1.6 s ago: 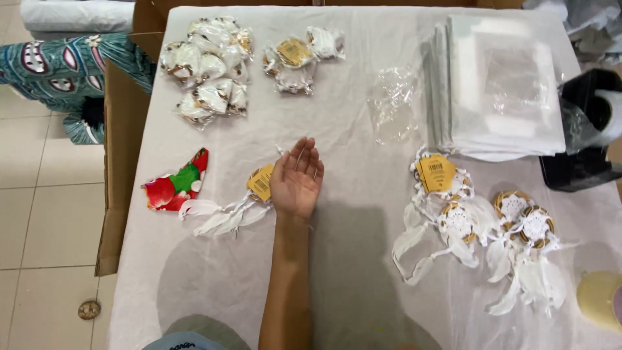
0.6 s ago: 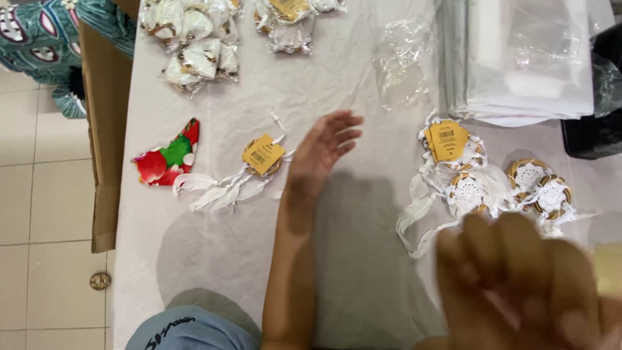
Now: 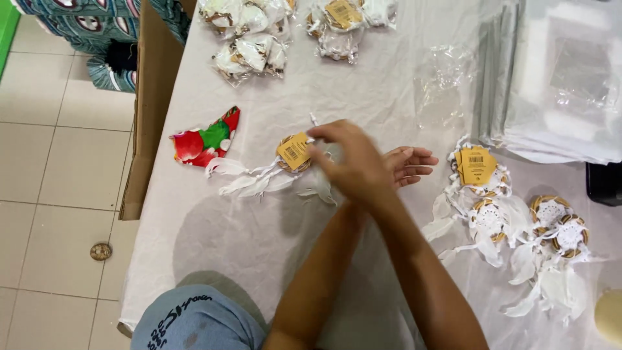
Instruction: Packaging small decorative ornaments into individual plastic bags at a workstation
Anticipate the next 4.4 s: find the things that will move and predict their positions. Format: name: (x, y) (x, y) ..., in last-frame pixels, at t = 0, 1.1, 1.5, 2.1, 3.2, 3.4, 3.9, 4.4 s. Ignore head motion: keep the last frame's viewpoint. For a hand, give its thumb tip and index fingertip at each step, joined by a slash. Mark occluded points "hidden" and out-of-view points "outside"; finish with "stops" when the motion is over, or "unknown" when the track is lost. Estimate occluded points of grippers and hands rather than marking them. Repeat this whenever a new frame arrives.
small white dreamcatcher ornament with yellow tag: (294, 153) (414, 141) (405, 158) (390, 151) (414, 163) (413, 160) (393, 171) (400, 172)
left hand: (408, 148)/(424, 151) (362, 125)/(411, 139) (391, 142)/(402, 126) (395, 152)/(383, 122) (351, 130)/(364, 133) (379, 143)/(392, 190) (359, 128)/(390, 143) (358, 127)/(388, 128)
right hand: (312, 153)/(311, 129) (411, 142)/(398, 150) (440, 181)/(429, 157) (418, 164)/(419, 162) (440, 171)/(440, 173) (440, 171)/(437, 173) (411, 192)/(410, 193) (431, 194)/(429, 193)

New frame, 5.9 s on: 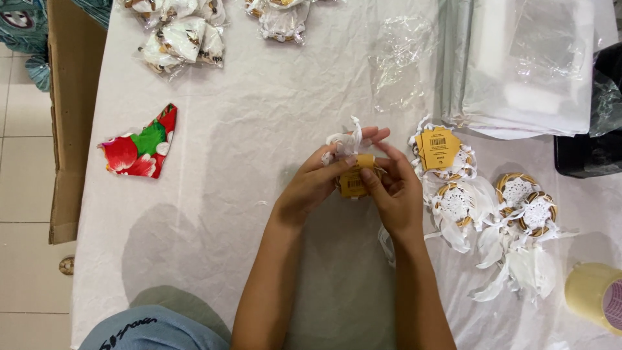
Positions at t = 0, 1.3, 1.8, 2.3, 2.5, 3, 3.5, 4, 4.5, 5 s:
small white dreamcatcher ornament with yellow tag: (355, 173) (373, 169) (390, 162) (365, 175) (363, 177) (354, 181) (356, 175) (350, 192) (348, 186) (344, 188)
left hand: (358, 157)/(376, 127) (345, 147)/(364, 148) (326, 185)/(323, 154) (330, 170)/(329, 158) (329, 173)/(323, 154) (339, 170)/(339, 160) (353, 181)/(344, 141) (348, 187)/(345, 147) (348, 172)/(327, 119) (311, 135)/(297, 109)
right hand: (363, 171)/(379, 142) (381, 163)/(395, 144) (401, 158)/(415, 147) (373, 170)/(383, 156) (369, 173)/(377, 159) (360, 177)/(365, 159) (364, 173)/(369, 159) (357, 189)/(357, 154) (355, 179)/(355, 170) (354, 175)/(359, 150)

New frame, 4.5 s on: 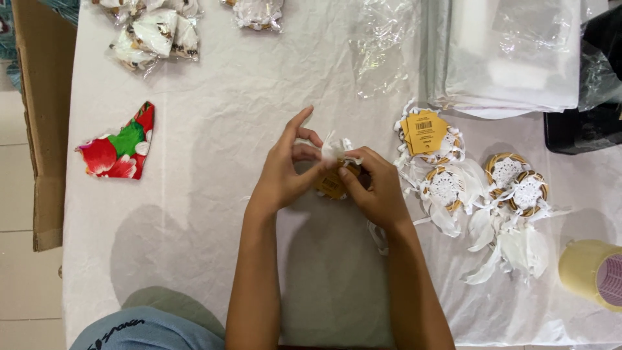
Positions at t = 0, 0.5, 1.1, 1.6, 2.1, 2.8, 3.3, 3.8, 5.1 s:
small clear plastic bag: hidden hidden hidden (355, 103) (311, 153) (362, 205) outside (471, 283) (477, 282)
crumpled clear plastic bag: (383, 44) (383, 44) (374, 45) (348, 81) (266, 109) (236, 111) (312, 114) (352, 97) (352, 97)
left hand: (331, 161)/(308, 108) (292, 126)/(276, 100) (288, 121)/(281, 102) (290, 121)/(312, 116) (274, 127)/(278, 99) (238, 106)/(250, 94) (319, 124)/(316, 111) (342, 133)/(327, 108) (468, 257)/(471, 246)
right hand: (339, 168)/(340, 159) (338, 165)/(341, 138) (355, 105)/(357, 83) (376, 119)/(393, 98) (329, 177)/(336, 156) (373, 212)/(369, 203) outside/(424, 346) (482, 307)/(484, 288) (490, 267)/(509, 245)

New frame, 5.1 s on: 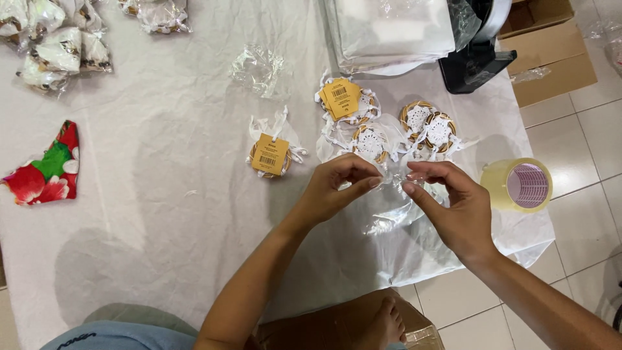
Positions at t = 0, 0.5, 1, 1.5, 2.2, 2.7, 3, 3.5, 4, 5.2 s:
small clear plastic bag: (393, 201) (391, 213) (393, 211) (391, 210) (393, 215) (392, 210) (385, 214) (365, 208) (364, 201) (217, 138)
left hand: (380, 182)/(382, 173) (376, 195)/(371, 199) (384, 201)/(371, 196) (381, 201)/(369, 197) (389, 203)/(384, 171) (381, 199)/(365, 197) (373, 220)/(371, 185) (374, 228)/(381, 189) (363, 212)/(372, 170) (223, 158)/(205, 121)
right hand: (401, 187)/(410, 164) (398, 192)/(401, 182) (399, 194)/(398, 182) (397, 201)/(398, 193) (398, 206)/(394, 196) (400, 203)/(403, 195) (394, 204)/(395, 206) (378, 206)/(366, 200) (378, 209)/(357, 199) (265, 170)/(265, 132)

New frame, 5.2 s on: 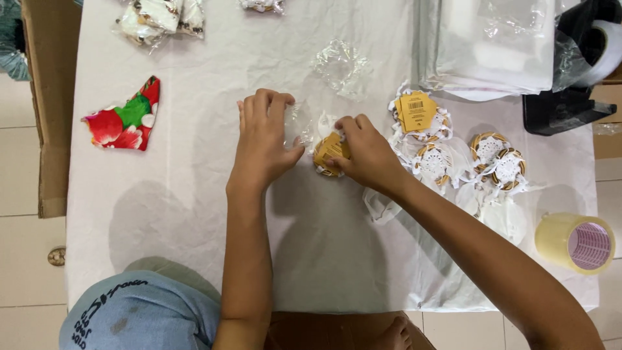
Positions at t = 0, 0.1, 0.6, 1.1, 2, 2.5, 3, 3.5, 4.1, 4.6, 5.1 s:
small white dreamcatcher ornament with yellow tag: (331, 154) (332, 154) (361, 123) (349, 134) (350, 147) (351, 151) (365, 158) stops
small clear plastic bag: (297, 124) (298, 124) (310, 126) (329, 135) (350, 145) (352, 148) (368, 151) stops
left hand: (296, 145)/(292, 106) (297, 144)/(292, 105) (305, 143)/(306, 105) (332, 138)/(333, 109) (355, 136)/(354, 118) (362, 159)/(354, 106) (375, 164)/(386, 153) (370, 160)/(379, 147) (371, 164)/(382, 146) (370, 168)/(387, 132) (370, 154)/(388, 128)
right hand: (329, 165)/(338, 128) (329, 167)/(340, 135) (361, 126)/(366, 125) (350, 141)/(364, 140) (360, 137)/(363, 128) (364, 145)/(362, 130) (389, 113)/(390, 89) (374, 143)/(367, 129) (370, 136)/(365, 121) (370, 145)/(364, 149) (389, 121)/(388, 118)

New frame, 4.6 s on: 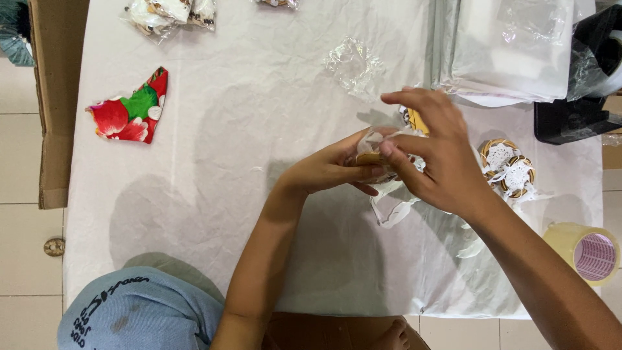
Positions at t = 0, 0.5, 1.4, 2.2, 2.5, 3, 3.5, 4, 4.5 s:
left hand: (380, 171)/(398, 135) (381, 157)/(399, 131) (382, 157)/(397, 134) (384, 160)/(399, 126) (386, 160)/(397, 125) (390, 153)/(402, 122) (390, 152)/(401, 123) (390, 155)/(403, 123) (379, 127)/(406, 128)
right hand: (382, 148)/(375, 152) (403, 124)/(402, 121) (387, 142)/(393, 128) (382, 152)/(385, 144) (388, 152)/(377, 149) (403, 139)/(413, 125) (399, 144)/(407, 131) (393, 154)/(393, 142) (392, 162)/(391, 147)

